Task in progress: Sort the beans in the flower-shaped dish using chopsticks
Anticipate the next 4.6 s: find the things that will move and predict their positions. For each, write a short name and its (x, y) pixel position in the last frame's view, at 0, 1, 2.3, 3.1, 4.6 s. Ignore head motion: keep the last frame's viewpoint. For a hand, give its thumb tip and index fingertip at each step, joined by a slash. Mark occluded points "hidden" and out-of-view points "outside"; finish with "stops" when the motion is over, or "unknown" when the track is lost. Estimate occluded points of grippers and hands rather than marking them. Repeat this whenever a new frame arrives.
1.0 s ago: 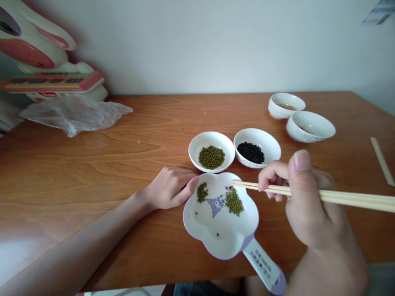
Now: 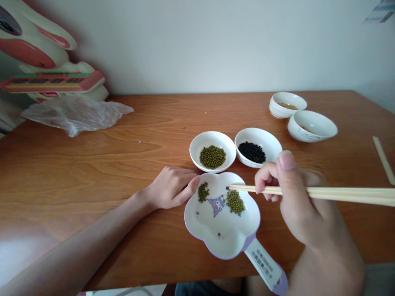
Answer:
pair of light wooden chopsticks: (311, 192) (314, 194) (314, 199) (309, 201) hidden
right hand: (279, 159)/(263, 197) (276, 159)/(261, 198) (283, 168)/(260, 208) (292, 168)/(259, 207) unknown

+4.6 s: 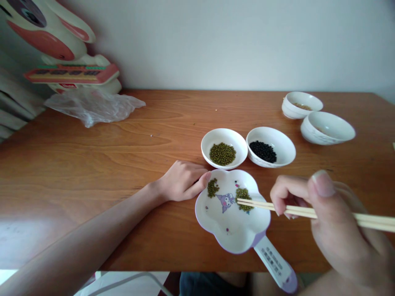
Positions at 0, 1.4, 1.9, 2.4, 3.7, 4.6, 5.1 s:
pair of light wooden chopsticks: hidden (320, 202) (318, 178) (330, 205) (321, 196) stops

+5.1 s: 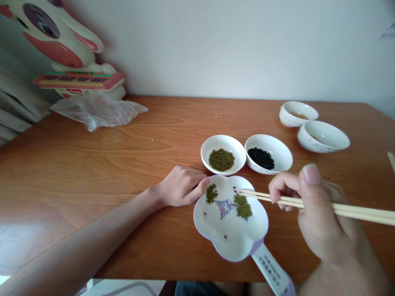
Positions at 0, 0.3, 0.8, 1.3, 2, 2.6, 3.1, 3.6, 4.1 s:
pair of light wooden chopsticks: (317, 206) (318, 207) (325, 209) (322, 207) (324, 208) (326, 207) stops
right hand: (305, 173)/(280, 207) (310, 176)/(282, 209) (303, 174)/(280, 207) (298, 175)/(277, 207) (302, 171)/(278, 206) (298, 170)/(275, 204) (297, 170)/(275, 204) (296, 171)/(275, 204) (302, 171)/(276, 205)

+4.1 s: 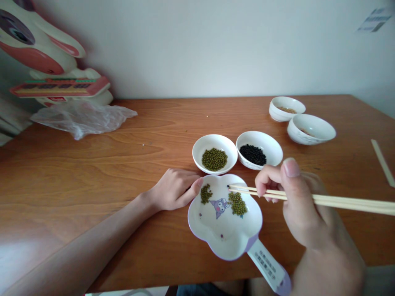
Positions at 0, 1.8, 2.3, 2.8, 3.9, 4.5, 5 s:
pair of light wooden chopsticks: (312, 199) (314, 178) (299, 186) (282, 195) hidden (309, 201) (309, 188)
right hand: (286, 165)/(267, 200) outside/(321, 177) unknown

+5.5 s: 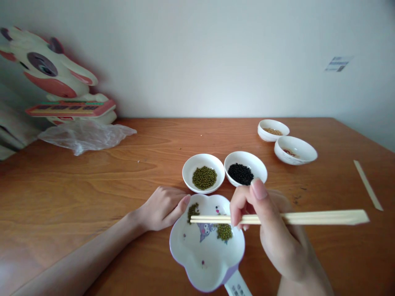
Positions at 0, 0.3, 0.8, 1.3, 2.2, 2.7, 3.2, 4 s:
pair of light wooden chopsticks: (280, 219) (275, 218) (252, 213) (245, 215) (246, 215) (245, 215) (249, 215) (255, 214)
right hand: (250, 188)/(237, 233) (252, 190)/(235, 231) (235, 188)/(224, 223) (236, 190)/(223, 226) (226, 190)/(220, 222) (228, 187)/(222, 222) unknown

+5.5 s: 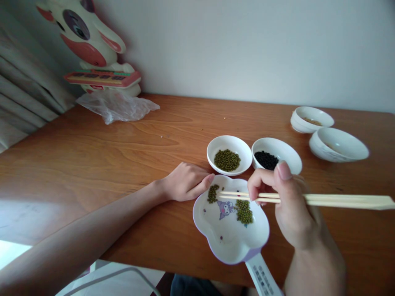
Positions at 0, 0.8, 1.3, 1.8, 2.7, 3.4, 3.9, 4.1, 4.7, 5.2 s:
pair of light wooden chopsticks: (306, 200) (310, 200) (309, 198) (319, 203) (312, 201) (305, 198) (305, 199) (306, 199) (307, 198) (303, 197)
right hand: (283, 166)/(257, 205) (284, 167)/(262, 203) (282, 166)/(260, 201) (377, 171)/(291, 203) (291, 168)/(261, 201) (277, 166)/(255, 199) (301, 165)/(266, 203) (360, 165)/(284, 204) (304, 166)/(264, 202) (284, 165)/(257, 202)

